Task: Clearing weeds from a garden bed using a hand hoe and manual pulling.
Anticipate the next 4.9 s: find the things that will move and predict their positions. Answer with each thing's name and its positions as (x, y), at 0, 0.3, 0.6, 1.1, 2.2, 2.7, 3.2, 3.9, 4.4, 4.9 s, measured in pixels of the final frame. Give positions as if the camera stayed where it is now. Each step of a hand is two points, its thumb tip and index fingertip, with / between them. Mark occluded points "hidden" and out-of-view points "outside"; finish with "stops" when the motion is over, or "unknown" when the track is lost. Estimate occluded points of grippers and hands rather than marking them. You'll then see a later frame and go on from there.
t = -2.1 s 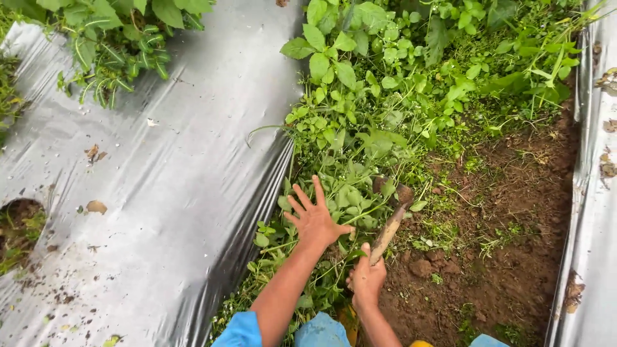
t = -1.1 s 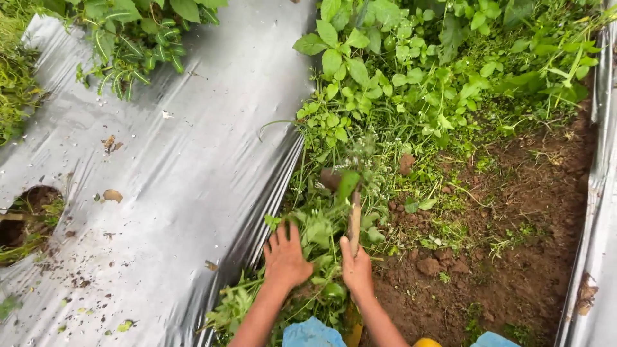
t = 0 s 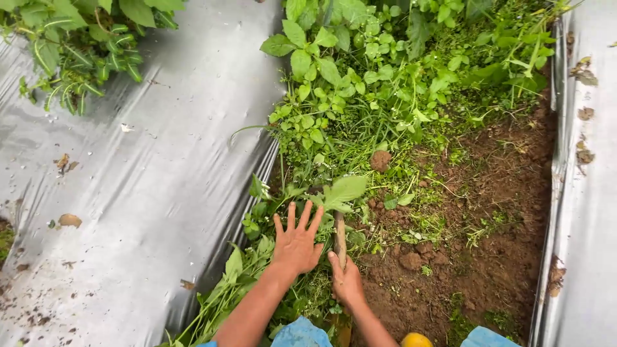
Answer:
hand hoe with wooden handle: (340, 229) (377, 207) (433, 218) (441, 221) (468, 188) (439, 228) (442, 237) (442, 260) (400, 258) (427, 231)
bunch of leafy weeds: (294, 258) (291, 254) (303, 239) (312, 227) stops
left hand: (321, 247)/(319, 207) (316, 255)/(318, 235) (326, 255)/(319, 225) (379, 219)/(411, 193) (390, 222)/(396, 218) (386, 219)/(416, 217) (380, 231)/(412, 231) (398, 239)/(421, 234) (373, 239)/(389, 239) (358, 225)/(372, 227)
right hand: (331, 253)/(331, 261) (359, 243)/(356, 244) (406, 245)/(399, 245) (411, 250)/(405, 253) (457, 207)/(443, 222) (424, 256)/(411, 263) (419, 268)/(412, 268) (413, 283)/(398, 286) (380, 290)/(372, 291) (407, 257)/(395, 266)

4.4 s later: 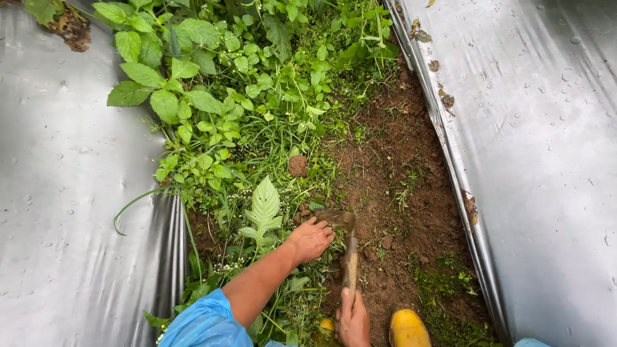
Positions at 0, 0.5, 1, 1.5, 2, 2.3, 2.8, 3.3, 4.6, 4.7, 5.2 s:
hand hoe with wooden handle: (351, 250) (362, 214) (360, 202) (367, 177) (349, 171) (348, 169) (356, 169) (350, 171) (355, 204) (377, 182) (347, 186)
left hand: (320, 244)/(335, 236) (301, 237)/(315, 232) (294, 227)/(307, 221) (308, 228)/(307, 229) (308, 224)/(307, 226) (311, 226)/(308, 228) (311, 231)/(305, 228) (309, 228)/(306, 227) (298, 226)/(321, 206) (300, 226)/(321, 208) (306, 229)/(319, 211)
right hand: (347, 290)/(341, 294) (356, 247)/(350, 259) (355, 231)/(346, 249) (361, 198)/(352, 212) (348, 193)/(344, 210) (348, 190)/(342, 207) (354, 194)/(355, 204) (349, 195)/(349, 206) (351, 235)/(347, 244) (364, 211)/(361, 219) (348, 211)/(348, 221)

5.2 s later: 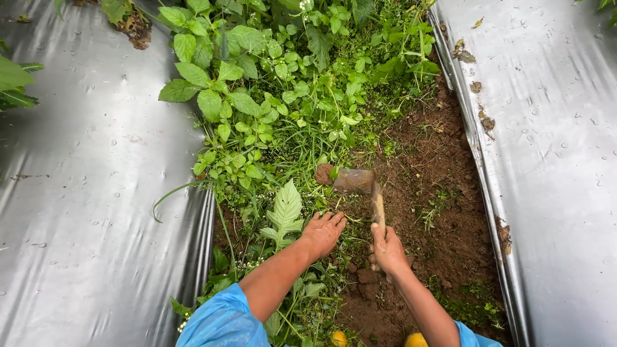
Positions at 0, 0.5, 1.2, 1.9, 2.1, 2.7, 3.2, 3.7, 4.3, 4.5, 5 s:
hand hoe with wooden handle: (376, 200) (393, 196) (376, 204) (364, 222) (364, 236) (400, 233) (383, 268) (381, 290) (396, 276) (419, 255) (393, 295)
left hand: (329, 238)/(344, 222) (329, 240)/(344, 224) (327, 241)/(343, 224) (321, 230)/(335, 227) (320, 241)/(350, 226) (330, 267)/(348, 247) (333, 262)/(349, 244) (341, 258)/(380, 248) (338, 279)/(358, 273) (339, 278)/(359, 271) (342, 269)/(366, 272)
right hand: (376, 226)/(373, 236) (382, 222)/(380, 232) (375, 228)/(375, 238) (364, 253)/(362, 258) (362, 272)/(360, 275) (387, 266)/(380, 271) (376, 305)/(371, 309) (371, 322)/(369, 327) (387, 313)/(379, 316) (408, 288)/(400, 293) (376, 332)/(371, 338)

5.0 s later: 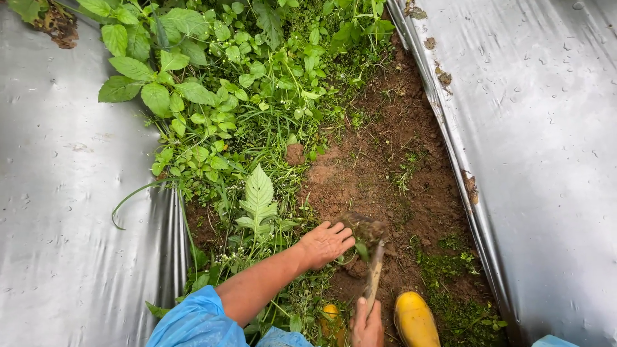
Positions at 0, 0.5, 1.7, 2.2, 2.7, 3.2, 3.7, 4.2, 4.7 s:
hand hoe with wooden handle: (375, 262) (365, 273) (370, 226) (319, 243) (336, 181) (314, 152) (340, 196) (334, 150) (316, 156)
bunch of leafy weeds: (253, 259) (253, 259) (256, 273) (257, 284) (270, 275) stops
left hand: (323, 246)/(347, 244) (335, 248)/(369, 239) (295, 271)/(303, 234) (296, 248)/(280, 244) (283, 190)/(281, 182) (274, 176)/(268, 174) (275, 176)/(275, 166) (286, 188)/(284, 183) (287, 190)/(285, 185)
right hand: (362, 299)/(359, 306) (357, 306)/(356, 311) (360, 264)/(358, 272) (325, 277)/(323, 282) (331, 208)/(333, 216) (313, 176)/(316, 186) (337, 235)/(335, 240) (326, 180)/(328, 190) (316, 182)/(322, 192)

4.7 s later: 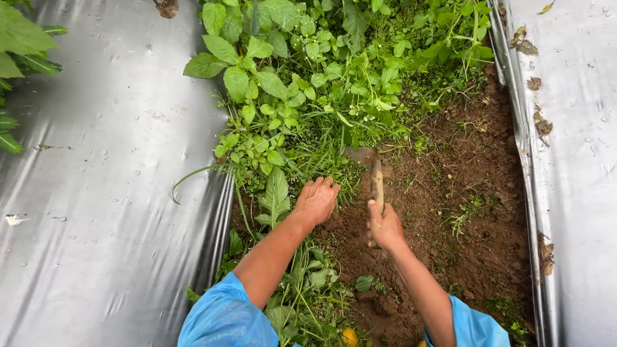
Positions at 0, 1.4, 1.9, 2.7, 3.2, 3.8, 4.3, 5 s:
hand hoe with wooden handle: (376, 177) (373, 178) (360, 193) (394, 209) (373, 200) (374, 199) (365, 210) (346, 259)
left hand: (333, 203)/(332, 197) (328, 202)/(326, 203) (329, 199)/(332, 197) (319, 232)/(324, 234) (327, 231)/(322, 227) (328, 228)/(323, 227) (313, 216)/(318, 215) (303, 225)/(309, 228)
right hand: (370, 205)/(371, 215) (365, 207)/(363, 217) (357, 220)/(358, 232) (378, 243)/(373, 251) (369, 229)/(370, 238) (367, 226)/(368, 235) (363, 240)/(363, 251) (339, 299)/(338, 303)

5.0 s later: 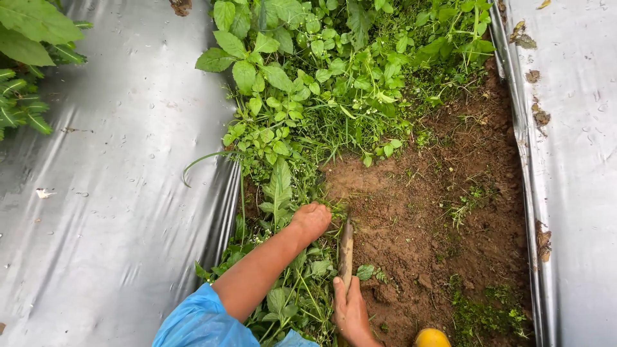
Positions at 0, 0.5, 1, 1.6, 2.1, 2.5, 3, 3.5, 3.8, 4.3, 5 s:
hand hoe with wooden handle: (346, 243) (357, 216) (341, 187) (338, 179) (329, 193) (329, 225) (345, 198) (334, 206) (333, 218) (334, 211) (318, 204)
left hand: (305, 211)/(312, 215) (288, 233)/(292, 228) (304, 226)/(296, 218) (296, 222)/(290, 219) (299, 215)/(292, 201) (287, 222)/(313, 203) (290, 229)/(302, 215) (290, 228)/(304, 213) (290, 227)/(301, 213) (292, 236)/(288, 239) (298, 239)/(291, 236)
right hand: (338, 280)/(338, 285) (352, 257)/(351, 261) (338, 217)/(339, 226) (338, 208)/(338, 218) (327, 219)/(329, 231) (331, 261)/(331, 267) (338, 232)/(338, 238) (334, 237)/(336, 238) (333, 255)/(333, 261) (332, 241)/(333, 250) (323, 231)/(327, 241)

